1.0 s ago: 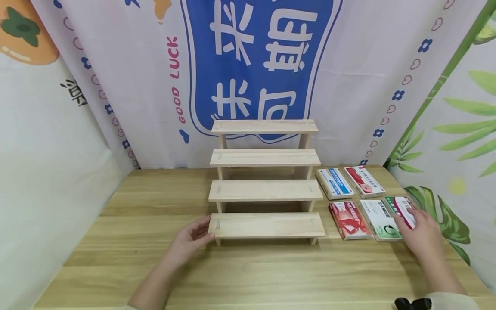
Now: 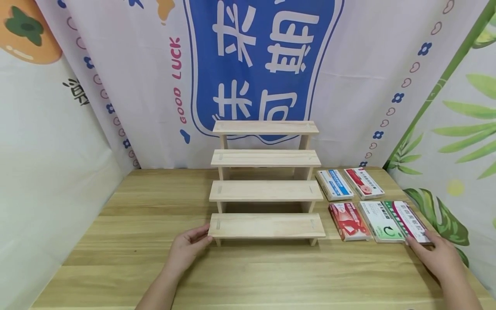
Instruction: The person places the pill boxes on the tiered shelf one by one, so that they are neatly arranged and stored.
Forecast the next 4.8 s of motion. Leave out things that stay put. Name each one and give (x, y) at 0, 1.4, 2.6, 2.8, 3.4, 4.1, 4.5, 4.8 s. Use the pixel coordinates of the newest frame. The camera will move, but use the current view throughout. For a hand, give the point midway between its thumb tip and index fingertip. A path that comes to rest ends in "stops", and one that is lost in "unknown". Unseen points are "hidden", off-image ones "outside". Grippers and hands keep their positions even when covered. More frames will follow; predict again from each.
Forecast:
white pill box with magenta and green stripes: (408, 221) (343, 141) (260, 128) (258, 126) (249, 124) stops
right hand: (411, 232) (351, 150) (268, 131) (272, 130) (265, 125) (304, 132) (336, 155) (352, 174)

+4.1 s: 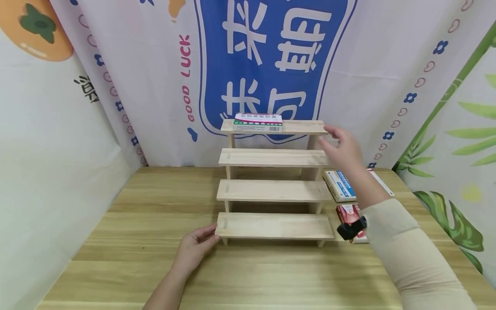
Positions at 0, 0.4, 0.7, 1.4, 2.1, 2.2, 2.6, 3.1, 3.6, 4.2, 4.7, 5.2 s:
white pill box with green circle logo: (388, 224) (388, 224) (388, 224) (390, 224) (395, 226) (395, 226) (393, 203) (366, 150) (321, 131) (309, 126) (303, 123) (303, 123)
right hand: (313, 132) (345, 156) (362, 176) (388, 225) (393, 235) (394, 234) (393, 213) (367, 161) (322, 138) (319, 128) (316, 125) (321, 124)

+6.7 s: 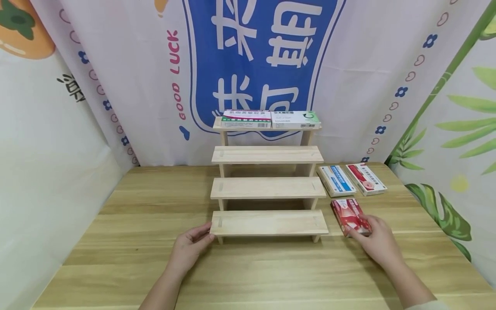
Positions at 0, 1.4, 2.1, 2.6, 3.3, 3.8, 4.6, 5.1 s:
red pill box: (350, 216) (358, 194) (308, 160) (259, 157) (245, 151) stops
right hand: (345, 219) (361, 204) (313, 168) (266, 161) (254, 155) (259, 150) (344, 162) (366, 179)

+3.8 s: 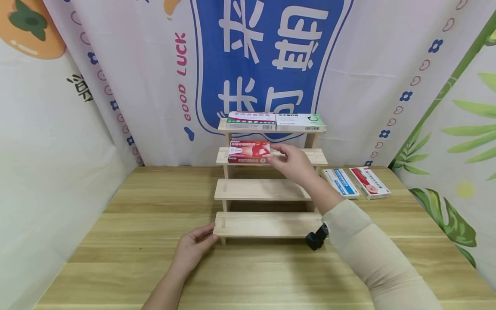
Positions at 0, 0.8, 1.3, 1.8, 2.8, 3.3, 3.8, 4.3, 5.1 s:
white pill box with red band: (370, 183) (370, 183) (369, 180) (369, 181) (371, 169) (352, 159) (315, 162) (302, 157) (297, 153)
right hand: (264, 152) (348, 166) (369, 182) (369, 193) (376, 182) (363, 174) (328, 171) (316, 162) (319, 157)

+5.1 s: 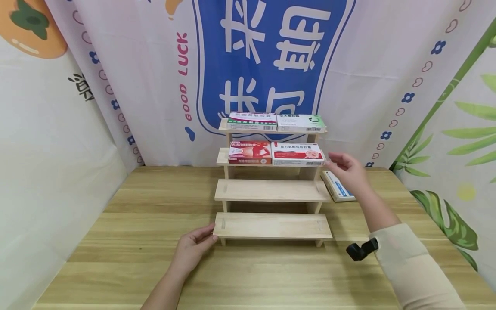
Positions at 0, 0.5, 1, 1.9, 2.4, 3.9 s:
blue and white pill box: (339, 186) (340, 184) (340, 185) (351, 185) (358, 171) (251, 197)
right hand: (320, 158) (335, 181) (337, 193) (350, 192) (363, 183) (264, 202)

